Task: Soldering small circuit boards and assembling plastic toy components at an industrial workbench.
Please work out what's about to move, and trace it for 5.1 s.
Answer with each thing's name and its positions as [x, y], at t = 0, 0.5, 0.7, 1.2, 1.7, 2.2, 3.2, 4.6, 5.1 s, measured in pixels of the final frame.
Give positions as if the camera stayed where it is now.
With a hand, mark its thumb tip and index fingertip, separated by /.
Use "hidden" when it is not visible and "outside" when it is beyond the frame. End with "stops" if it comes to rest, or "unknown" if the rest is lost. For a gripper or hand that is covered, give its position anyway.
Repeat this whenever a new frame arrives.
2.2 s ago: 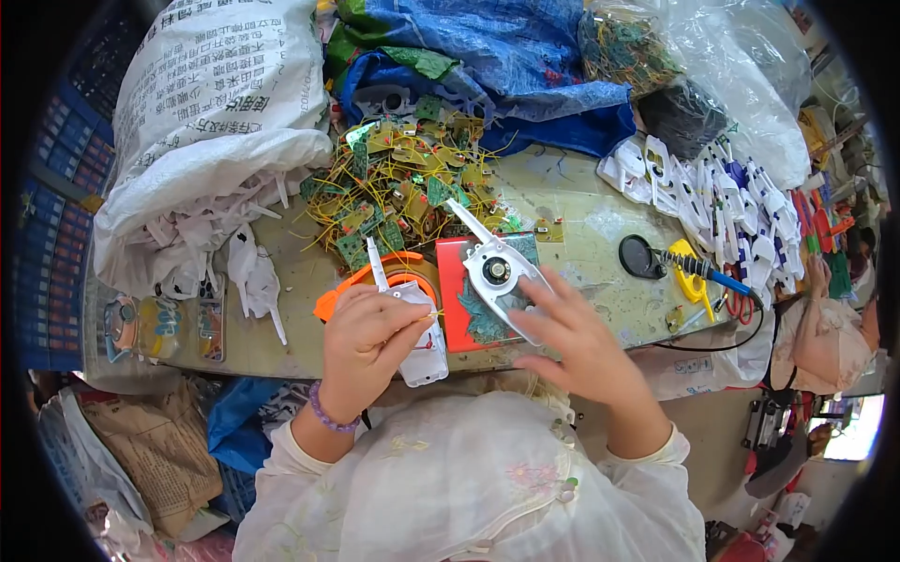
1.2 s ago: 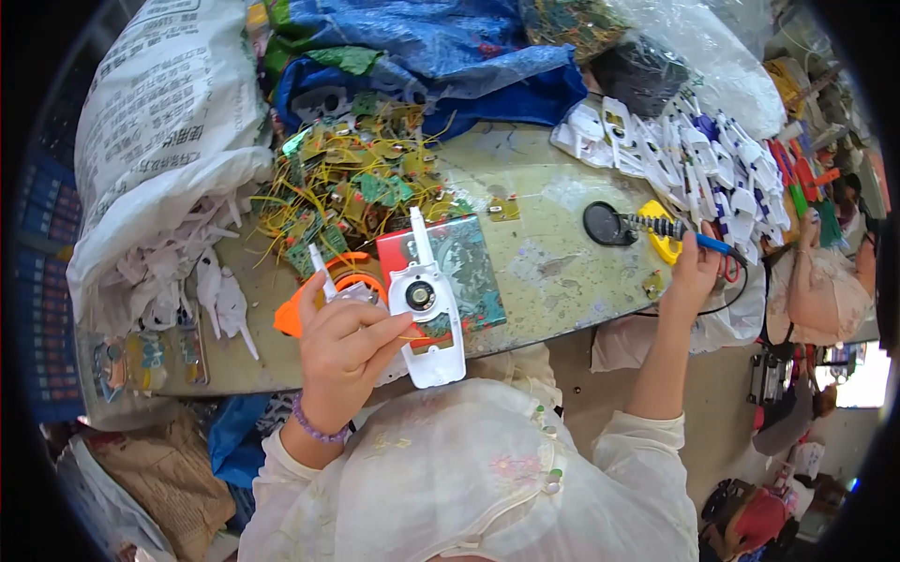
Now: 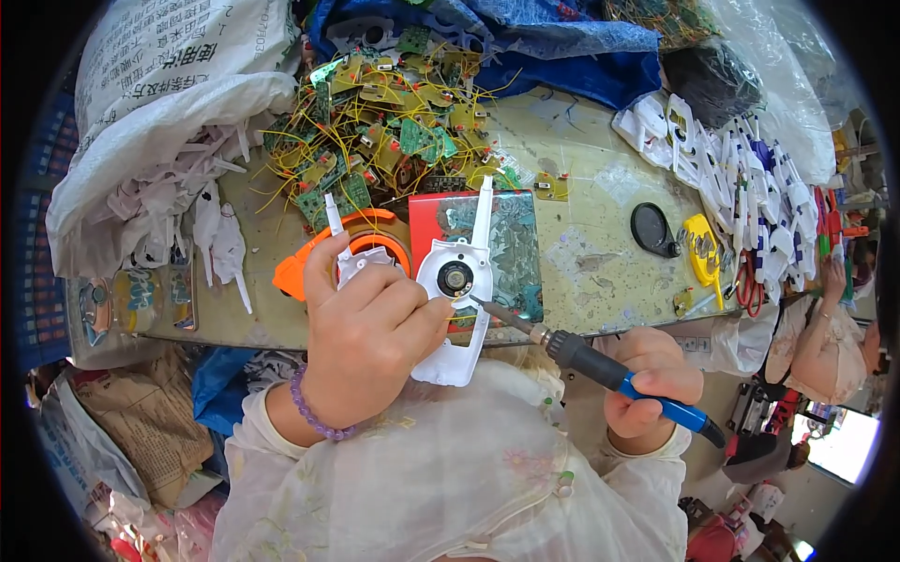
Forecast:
blue and black soldering iron: [612, 375] [602, 369] [597, 369] [587, 367] [596, 370] [636, 350] [603, 380] [596, 368] [648, 367]
right hand: [639, 428]/[644, 379] [613, 404]/[629, 369] unknown

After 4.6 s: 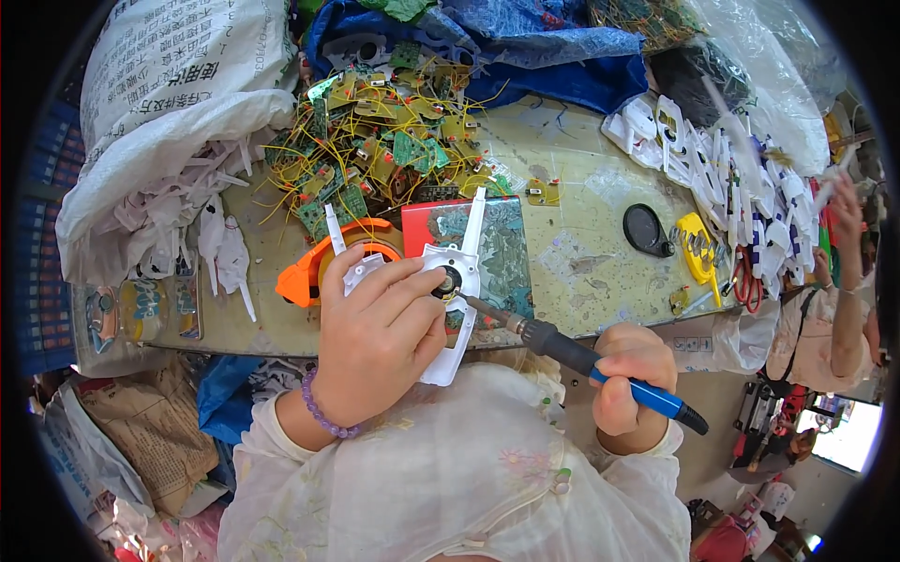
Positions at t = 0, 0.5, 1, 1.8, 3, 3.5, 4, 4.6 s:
white toy front shell with speaker: [449, 284] [449, 287] [441, 281] [401, 262] [381, 326] [274, 404] hidden hidden
white toy back shell with antenna: [366, 268] [361, 273] [366, 281] [380, 320] [401, 363] [294, 413] hidden hidden
blue and black soldering iron: [582, 361] [640, 364] [774, 377] [713, 252] stops
left hand: [432, 316]/[432, 313] [430, 315]/[432, 312] [440, 385]/[464, 342] [356, 337]/[354, 298] [376, 396]/[375, 358] [293, 414]/[293, 410] [266, 379]/[266, 383] [258, 297]/[269, 272]
right hand: [596, 382]/[603, 367] [670, 391]/[664, 365] [782, 393]/[773, 392] [733, 246]/[726, 251] [706, 451]/[737, 447] unknown

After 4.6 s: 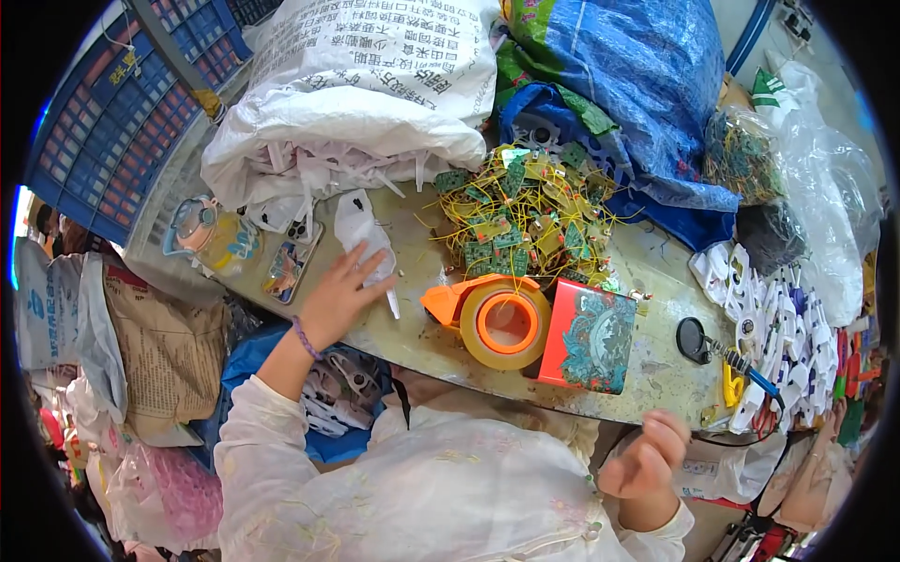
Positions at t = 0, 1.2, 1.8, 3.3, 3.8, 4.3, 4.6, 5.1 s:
white toy back shell with antenna: [283, 209] [340, 210] [483, 322] [537, 335] stops
small green circuit board with yellow wires: hidden hidden hidden [597, 266] [584, 304] [603, 314] [600, 306] [615, 302]
left hand: [366, 294]/[389, 279] [312, 257]/[325, 238] [471, 222]/[477, 210] [584, 222]/[587, 258] [579, 235]/[582, 268] [593, 348]/[609, 257] [576, 347]/[617, 264] [571, 301]/[610, 277]
right hand: [602, 464]/[638, 451] [760, 526]/[679, 539] [552, 411]/[559, 400] [618, 284]/[643, 236] [569, 342]/[581, 322] [618, 325]/[623, 299] [603, 336]/[625, 283] [628, 315]/[631, 270]

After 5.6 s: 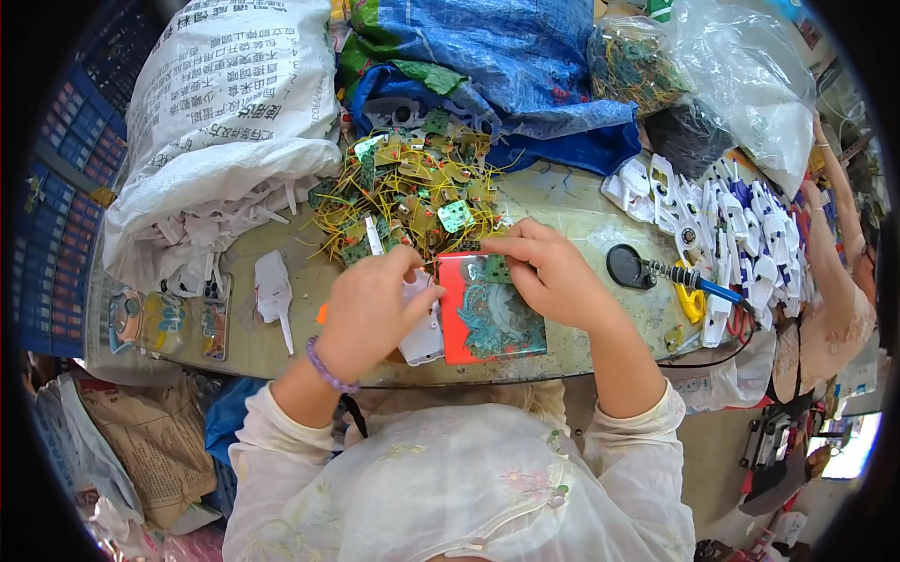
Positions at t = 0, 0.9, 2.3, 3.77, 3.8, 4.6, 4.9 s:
blue and black soldering iron: [700, 284] [700, 284] [700, 284] [553, 397] [553, 398] [544, 396] [545, 398]
white toy back shell with antenna: [422, 323] [414, 308] [395, 284] stops
small green circuit board with yellow wires: [492, 268] [478, 268] [473, 293] stops
left hand: [431, 288]/[414, 268] [435, 307]/[441, 294] [447, 321]/[447, 313] stops
right hand: [516, 263]/[487, 241] [474, 295]/[467, 286] [683, 318]/[704, 316] [565, 442]/[562, 420] [565, 441]/[562, 419] [552, 437]/[552, 419] [552, 444]/[554, 421]

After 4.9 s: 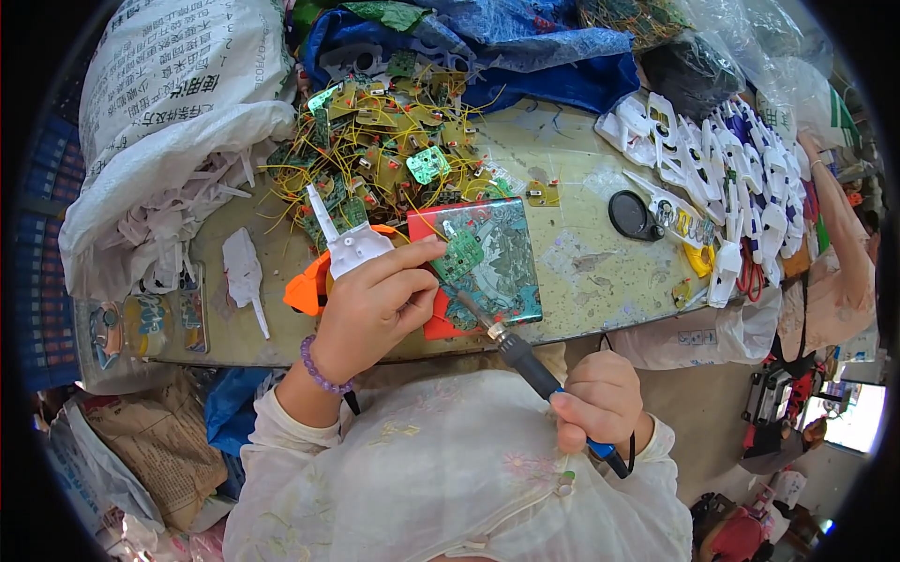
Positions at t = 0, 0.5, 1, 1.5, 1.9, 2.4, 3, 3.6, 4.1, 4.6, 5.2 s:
blue and black soldering iron: [541, 379] [594, 274] [479, 197] [467, 196] [470, 198] [471, 198] [635, 305] [581, 352] [578, 350] [569, 359] [575, 362]
white toy back shell with antenna: [360, 254] [360, 254] [369, 263] [380, 283] [385, 305] [371, 291] stops
left hand: [429, 289]/[427, 283] [429, 291]/[428, 282] [401, 321]/[418, 305] [410, 298]/[411, 276] [414, 299]/[427, 278] [421, 299]/[429, 283] stops
right hand: [552, 427]/[553, 402] [571, 332]/[596, 295] [466, 265]/[465, 236] [463, 261]/[455, 235] [459, 268]/[451, 241] [460, 264]/[452, 238] [672, 359]/[632, 328] [609, 377]/[581, 371] [606, 377]/[578, 370] [586, 388]/[566, 382] [596, 400]/[573, 383]

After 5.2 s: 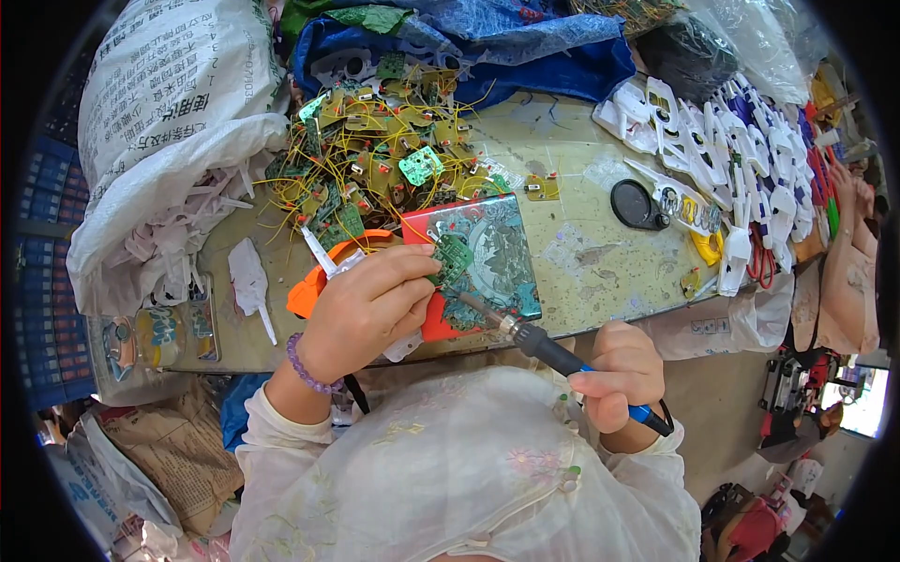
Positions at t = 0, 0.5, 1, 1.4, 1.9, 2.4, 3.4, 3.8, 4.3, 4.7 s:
blue and black soldering iron: [565, 362] [620, 343] [774, 263] [734, 223] [724, 222] stops
white toy back shell with antenna: [371, 295] [371, 295] [371, 295] [371, 295] [371, 295] [381, 314] [387, 313] [386, 309] [382, 307] [378, 312]
small green circuit board with yellow wires: [450, 260] [458, 256] [458, 257] [457, 257] [444, 252] [362, 278] [360, 273] [357, 274] [337, 282] [330, 287]
blue woven sack: [460, 39] [460, 39] [460, 39] [460, 39] [460, 39] [460, 39] [460, 39] [460, 39] outside outside
right hand: [597, 398]/[573, 381] [680, 363]/[647, 350] [808, 256]/[788, 262] [728, 215]/[732, 217] [579, 267]/[590, 243] [411, 293]/[381, 249] [396, 303]/[378, 289] [493, 176]/[492, 164] outside [460, 73]/[473, 87]

